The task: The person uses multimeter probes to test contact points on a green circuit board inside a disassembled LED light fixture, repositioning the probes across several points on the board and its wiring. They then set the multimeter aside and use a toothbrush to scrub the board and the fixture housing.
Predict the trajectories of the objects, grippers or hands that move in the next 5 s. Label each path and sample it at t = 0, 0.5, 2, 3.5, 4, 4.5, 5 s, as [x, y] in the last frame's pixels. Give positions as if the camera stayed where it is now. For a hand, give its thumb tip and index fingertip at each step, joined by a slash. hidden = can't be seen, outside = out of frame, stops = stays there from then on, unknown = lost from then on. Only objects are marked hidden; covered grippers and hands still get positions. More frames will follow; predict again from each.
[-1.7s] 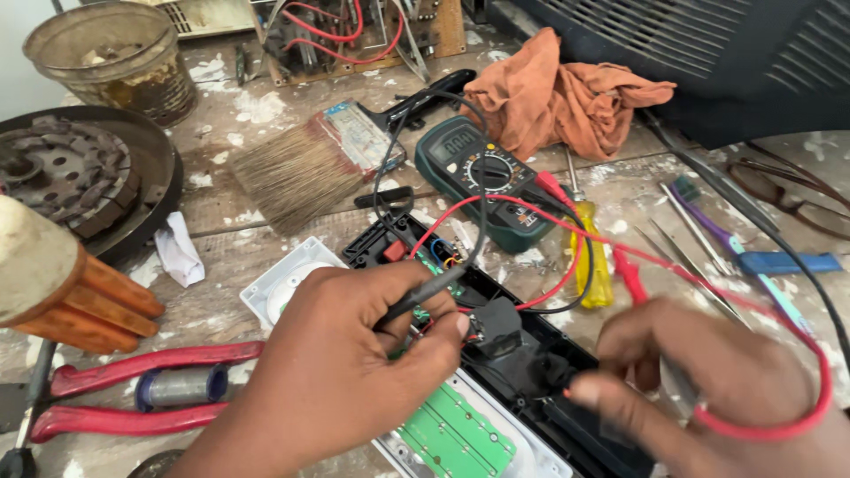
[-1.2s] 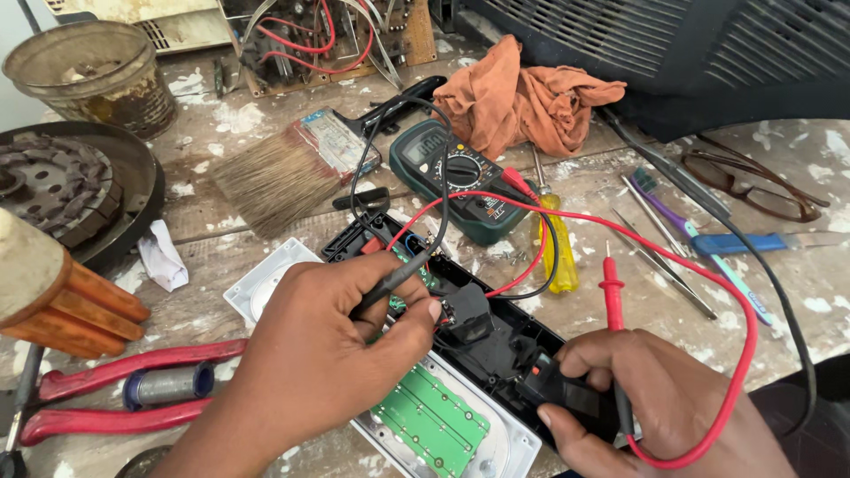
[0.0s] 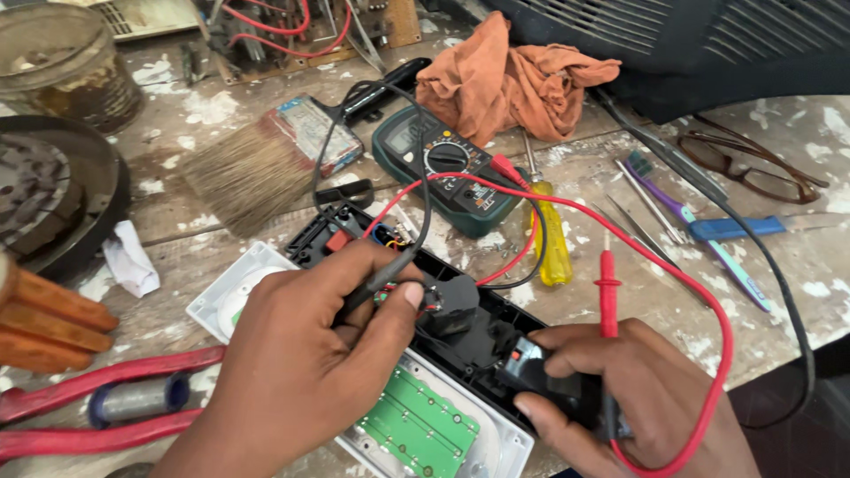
red multimeter probe: [608, 308] [608, 302] [619, 260] [654, 285] [698, 257] [713, 187] [674, 285]
black multimeter probe: [376, 281] [399, 288] [375, 280] [282, 262] [365, 299] [400, 322] [423, 339]
small dark gray battery: [545, 374] [538, 366] [527, 329] [542, 361] stops
left hand: [410, 297]/[402, 289] [453, 328]/[427, 293] [434, 313]/[422, 296] [312, 285]/[386, 258] [381, 316]/[431, 283] [448, 348]/[451, 302] [448, 346]/[468, 333]
right hand: [526, 412]/[570, 369] [538, 395]/[563, 351] [549, 365]/[589, 319] [556, 401]/[581, 306] [680, 301]/[678, 189] [703, 197]/[668, 209] [641, 320]/[631, 302]

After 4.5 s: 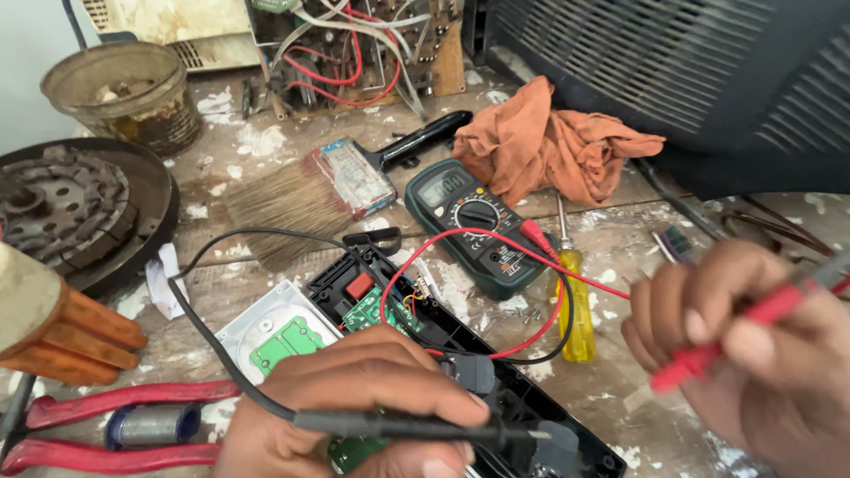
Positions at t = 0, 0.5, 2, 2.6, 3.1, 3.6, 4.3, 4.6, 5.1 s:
red multimeter probe: [750, 325] [699, 426] [699, 416] [714, 431] [713, 456] [740, 468] [763, 469] [769, 473] outside
black multimeter probe: [405, 428] [426, 442] [416, 431] [431, 429] [433, 444] [449, 454] [457, 452] [462, 456] [449, 459]
left hand: [451, 465]/[459, 412] [450, 460]/[474, 440] [446, 441]/[474, 423] [483, 472]/[487, 428] outside/[495, 449] outside/[508, 454] outside/[514, 445] outside/[519, 447] outside/[516, 463]
right hand: [738, 336]/[699, 336] [660, 458]/[650, 434] [646, 445]/[642, 424] [668, 461]/[658, 434] outside/[663, 458] outside/[671, 467] outside/[696, 477] outside outside

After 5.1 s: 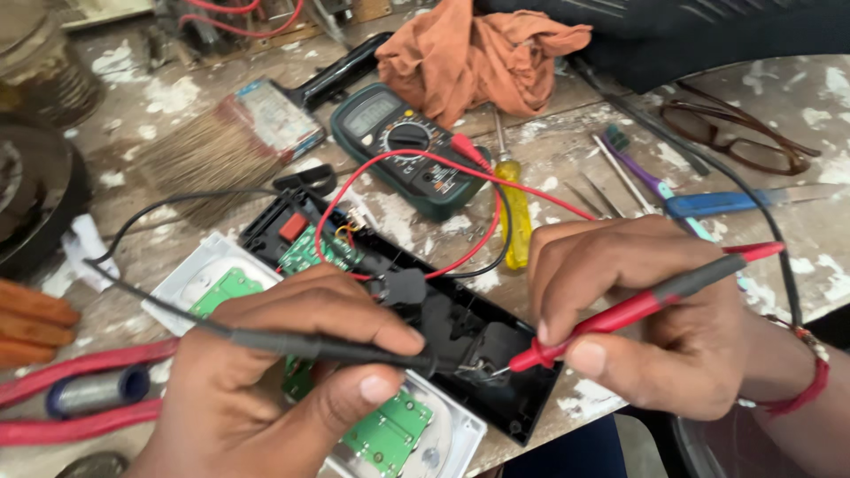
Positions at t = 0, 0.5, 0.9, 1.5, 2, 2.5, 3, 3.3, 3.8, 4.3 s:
red multimeter probe: [618, 316] [595, 273] [530, 182] [447, 179] [244, 83] [29, 56] [137, 38] [127, 23] outside outside
black multimeter probe: [332, 349] [331, 325] [291, 290] [219, 295] [137, 263] outside outside [7, 211] outside outside
left hand: [397, 379]/[405, 344] [335, 398]/[348, 353] [291, 365]/[308, 335] [158, 317]/[107, 166] [12, 393]/outside outside outside outside outside unknown
right hand: [569, 351]/[565, 332] [523, 326]/[512, 307] [459, 240]/[446, 243] [309, 247]/[257, 134] [208, 279]/[55, 66] outside/[79, 306] outside/[5, 189] outside outside outside

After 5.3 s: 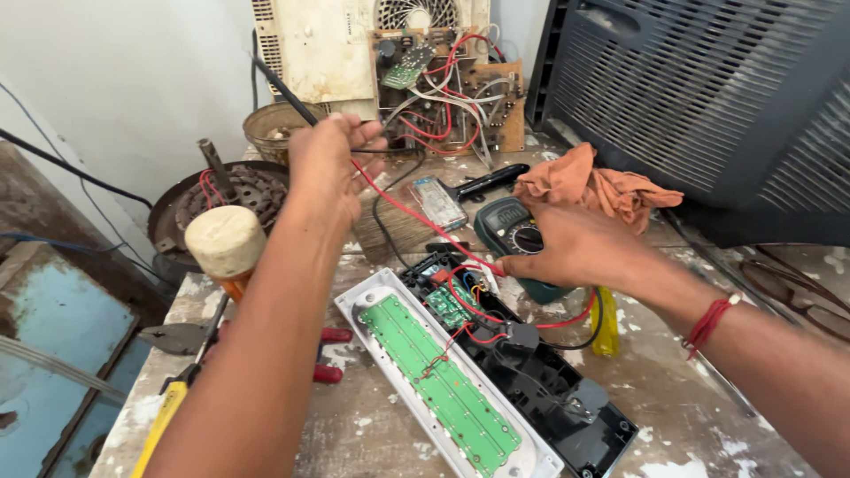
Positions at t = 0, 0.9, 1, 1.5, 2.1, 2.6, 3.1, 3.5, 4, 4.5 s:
dark green digital multimeter: [523, 244] [416, 171] [417, 171] [420, 180] stops
red multimeter probe: [332, 139] [322, 135] [314, 140] [356, 167] [320, 172] stops
black multimeter probe: [295, 104] [338, 152] [349, 151] [348, 176] [347, 204] stops
purple and teal toothbrush: [721, 325] [721, 325] [721, 325] [721, 325] [721, 325] [721, 325] [809, 283] [803, 285] [834, 274] [751, 190]
left hand: [345, 122]/[359, 119] [351, 143]/[334, 153] [368, 148]/[331, 158] [405, 163]/[369, 180] [694, 152]/[668, 176] [751, 258]/[715, 257] [754, 268]/[721, 268] [806, 235]/[749, 232] [727, 239]/[686, 235] [698, 137]/[670, 154]
right hand: [505, 269]/[526, 192] [420, 200]/[404, 140] [421, 201]/[410, 143] [529, 183]/[523, 149] outside [834, 313]/[830, 306] [797, 309]/[807, 308] [793, 312]/[809, 313] [791, 280]/[814, 277] [712, 193]/[722, 166]

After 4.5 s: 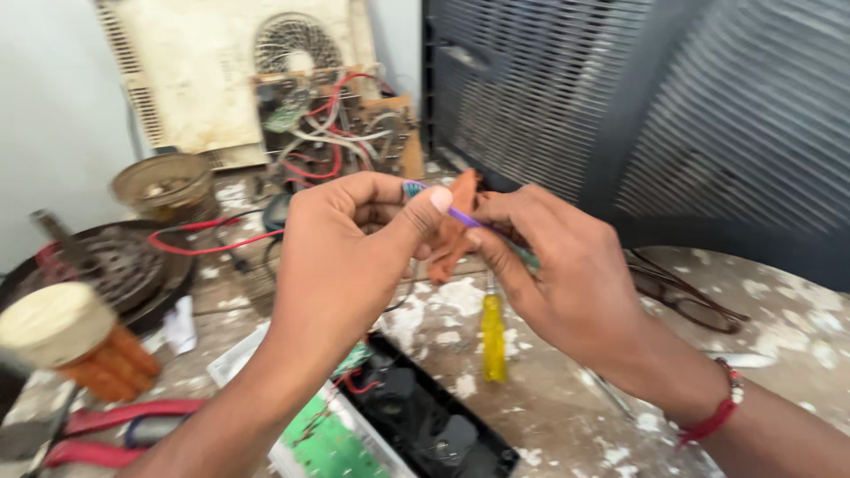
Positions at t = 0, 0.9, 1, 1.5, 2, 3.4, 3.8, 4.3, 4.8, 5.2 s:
purple and teal toothbrush: [494, 235] [263, 311] [214, 341] outside [130, 386] [454, 309] [450, 314] [477, 321] [485, 356] [486, 345]
left hand: [441, 190]/[437, 203] outside unknown
right hand: [472, 238]/[478, 212] [106, 451]/[145, 423] outside outside outside [414, 369]/[416, 344] [422, 353]/[427, 336] [453, 354]/[458, 342] [460, 373]/[465, 360] [458, 367]/[454, 350]

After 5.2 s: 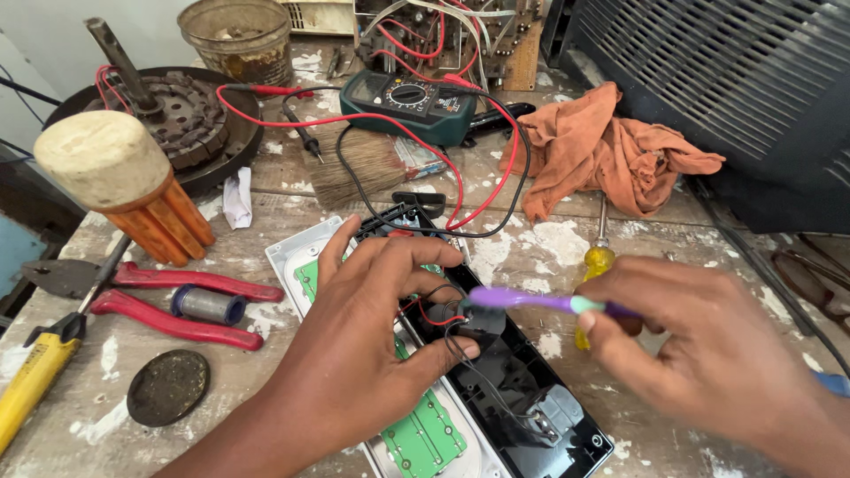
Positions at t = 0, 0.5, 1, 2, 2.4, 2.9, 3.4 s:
small dark gray battery: [481, 320] [480, 323] [482, 309] [499, 312] [492, 308] [493, 313] [487, 313]
purple and teal toothbrush: [582, 305] [567, 312] [576, 306] [586, 299] [574, 304] [558, 293] [577, 262]
left hand: [468, 353]/[450, 256] [465, 352]/[445, 257] [465, 341]/[449, 256] [484, 338]/[459, 250] [476, 341]/[447, 272] [476, 346]/[444, 265] [472, 347]/[443, 264]
right hand: [590, 334]/[584, 310] [582, 338]/[575, 303] [590, 331]/[588, 301] [600, 322]/[604, 293] [590, 327]/[588, 290] [581, 315]/[565, 277] [581, 285]/[568, 251]

